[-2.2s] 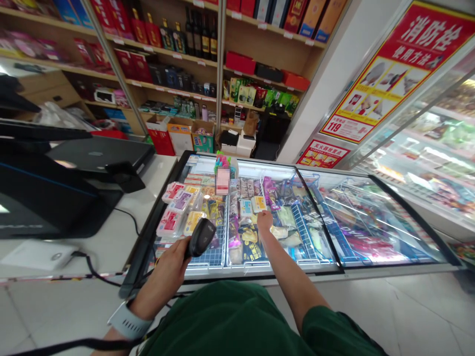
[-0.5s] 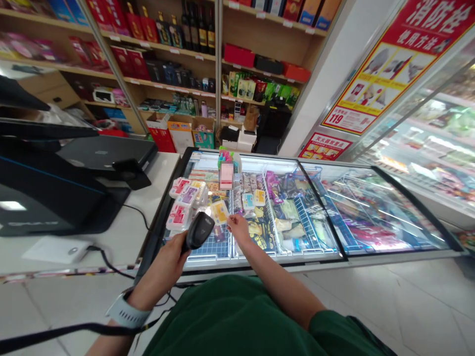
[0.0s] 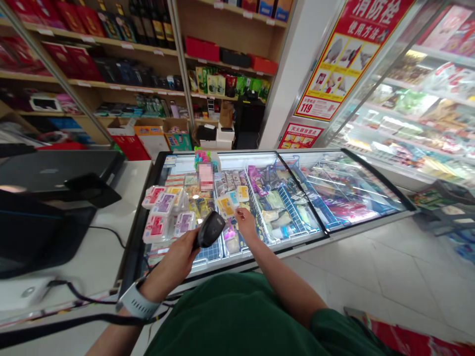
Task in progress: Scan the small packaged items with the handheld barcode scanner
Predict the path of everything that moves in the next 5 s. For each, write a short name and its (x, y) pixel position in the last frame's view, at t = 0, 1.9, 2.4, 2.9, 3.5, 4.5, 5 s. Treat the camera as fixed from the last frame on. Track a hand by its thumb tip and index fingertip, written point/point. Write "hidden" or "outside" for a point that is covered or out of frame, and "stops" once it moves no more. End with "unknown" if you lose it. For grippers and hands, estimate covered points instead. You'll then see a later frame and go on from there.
black handheld barcode scanner: (210, 229) (186, 248) (185, 250) (175, 256) (183, 247) (218, 228) (206, 235)
clear box with yellow label: (226, 207) (230, 197) (230, 197) (230, 197) (230, 197) (230, 197) hidden
clear box with purple label: (186, 223) (186, 223) (186, 223) (186, 223) (199, 217) (233, 207) (230, 196)
left hand: (199, 248)/(204, 233) (176, 269)/(180, 252) (174, 273)/(177, 253) (164, 279)/(166, 258) (172, 269)/(175, 252) (209, 245)/(212, 232) (197, 254)/(199, 238)
right hand: (236, 214)/(235, 212) (232, 205)/(231, 204) (222, 208)/(221, 210) (181, 234)/(189, 238) (210, 222)/(210, 224) (243, 213)/(242, 213) (236, 205)/(237, 207)

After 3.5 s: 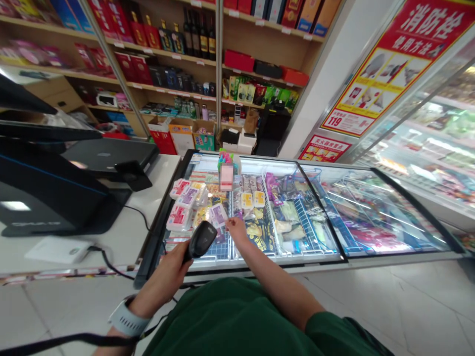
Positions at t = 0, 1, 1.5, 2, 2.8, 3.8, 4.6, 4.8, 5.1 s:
black handheld barcode scanner: (202, 239) (237, 227) (224, 232) (213, 236) (165, 254) (171, 253) (174, 249) (177, 248) (204, 237)
clear box with purple label: (217, 215) (250, 210) (248, 199) stops
clear box with yellow label: (200, 218) (200, 218) (200, 218) (200, 218) (200, 218) (202, 217) (216, 218) (222, 214) (244, 210)
left hand: (191, 258)/(194, 242) (227, 242)/(230, 231) (214, 248)/(217, 233) (203, 253)/(206, 237) (155, 278)/(158, 262) (162, 275)/(163, 259) (164, 272)/(167, 255) (168, 268)/(171, 253) (194, 256)/(198, 241)
right hand: (226, 221)/(226, 223) (259, 218)/(258, 218) (253, 209)/(253, 211) (252, 207)/(253, 209) (209, 220)/(215, 224) (195, 227)/(214, 212) (212, 225)/(222, 214) (223, 220)/(227, 218) (256, 211)/(245, 215)

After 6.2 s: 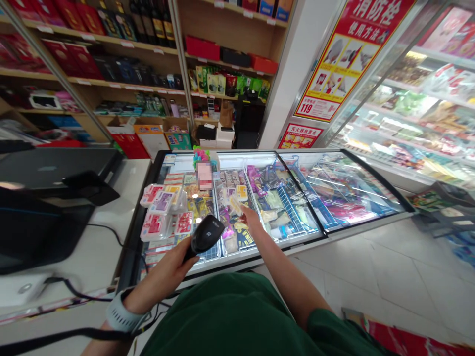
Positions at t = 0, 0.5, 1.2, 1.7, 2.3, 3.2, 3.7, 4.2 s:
black handheld barcode scanner: (206, 234) (185, 250) (157, 267) (148, 273) (152, 268) (188, 244) (208, 234) (201, 235)
clear box with yellow label: (236, 206) (232, 194) stops
clear box with red label: (183, 223) (183, 223) (183, 223) (181, 224) (191, 219) (227, 209) (233, 208) (244, 202)
left hand: (199, 254)/(201, 239) (176, 274)/(179, 256) (150, 293)/(153, 274) (142, 301)/(144, 281) (145, 294)/(148, 276) (179, 267)/(182, 249) (199, 253)/(202, 238) (193, 256)/(196, 239)
right hand: (242, 206)/(240, 211) (229, 198)/(237, 195) (199, 224)/(206, 220) (174, 234)/(191, 218) (188, 230)/(198, 216) (239, 209)/(229, 214) (246, 208)/(236, 213) (248, 201)/(248, 205)

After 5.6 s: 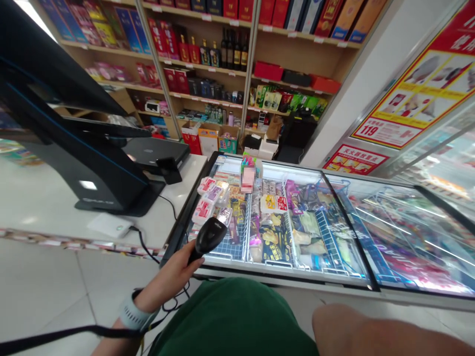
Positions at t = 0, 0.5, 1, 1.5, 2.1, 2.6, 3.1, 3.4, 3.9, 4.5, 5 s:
black handheld barcode scanner: (210, 236) (208, 237) (203, 235) (185, 244) (189, 243) (193, 240) (198, 238) (212, 233) (234, 231) (234, 230) (234, 226)
clear box with purple label: (223, 217) (223, 217) (223, 217) (225, 215) (225, 215) (231, 218) (242, 215) (251, 213) (256, 215) stops
left hand: (203, 256)/(206, 239) (201, 256)/(204, 241) (198, 255)/(201, 242) (181, 266)/(182, 256) (184, 264)/(186, 253) (188, 260)/(190, 248) (192, 257)/(195, 244) (205, 253)/(208, 238) (225, 249)/(227, 232) (225, 247)/(228, 232) (226, 243)/(229, 229)

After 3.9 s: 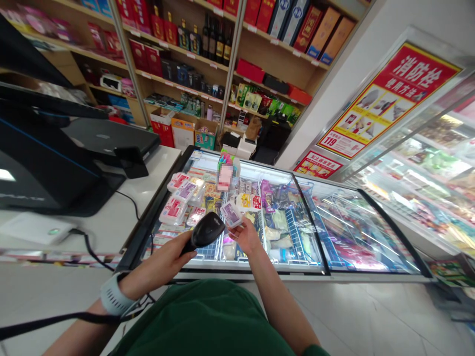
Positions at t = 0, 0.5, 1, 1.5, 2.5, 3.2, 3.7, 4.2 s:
black handheld barcode scanner: (207, 230) (207, 229) (207, 225) (199, 227) (181, 234) (155, 249) (154, 246) (161, 243)
clear box with purple label: (231, 214) (231, 213) (230, 211) (263, 203) (257, 202) stops
left hand: (196, 250)/(200, 232) (197, 247)/(201, 232) (198, 243)/(202, 228) (191, 245)/(193, 232) (174, 254)/(178, 241) (146, 273)/(150, 255) (147, 269)/(150, 251) (154, 267)/(157, 248)
right hand: (243, 217)/(235, 219) (243, 216)/(236, 218) (241, 214)/(234, 216) (260, 206)/(262, 208) (253, 212)/(256, 209) (198, 221)/(208, 206) (195, 224)/(211, 214) unknown

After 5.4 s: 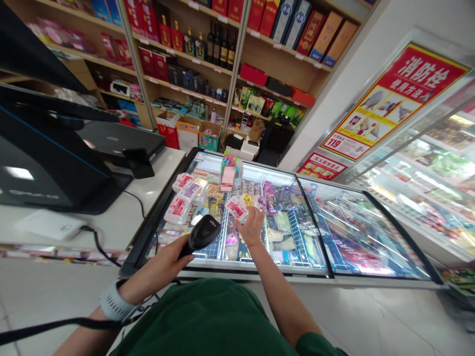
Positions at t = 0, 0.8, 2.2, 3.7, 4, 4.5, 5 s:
black handheld barcode scanner: (204, 233) (209, 232) (195, 236) (168, 245) (170, 244) (173, 240) (191, 225)
clear box with red label: (237, 209) (237, 205) (248, 200) stops
clear box with blue label: (199, 217) (199, 217) (199, 217) (200, 213) (201, 215) (214, 213) (231, 201)
left hand: (194, 253)/(198, 236) (200, 251)/(203, 232) (183, 255)/(188, 239) (158, 266)/(162, 249) (161, 265)/(164, 248) (163, 260)/(168, 246) (179, 241)/(185, 229)
right hand: (237, 218)/(246, 208) (237, 213)/(247, 205) (244, 204)/(257, 203) (200, 224)/(212, 210) (204, 226)/(214, 213) (216, 222)/(220, 216) (241, 214)/(236, 219)

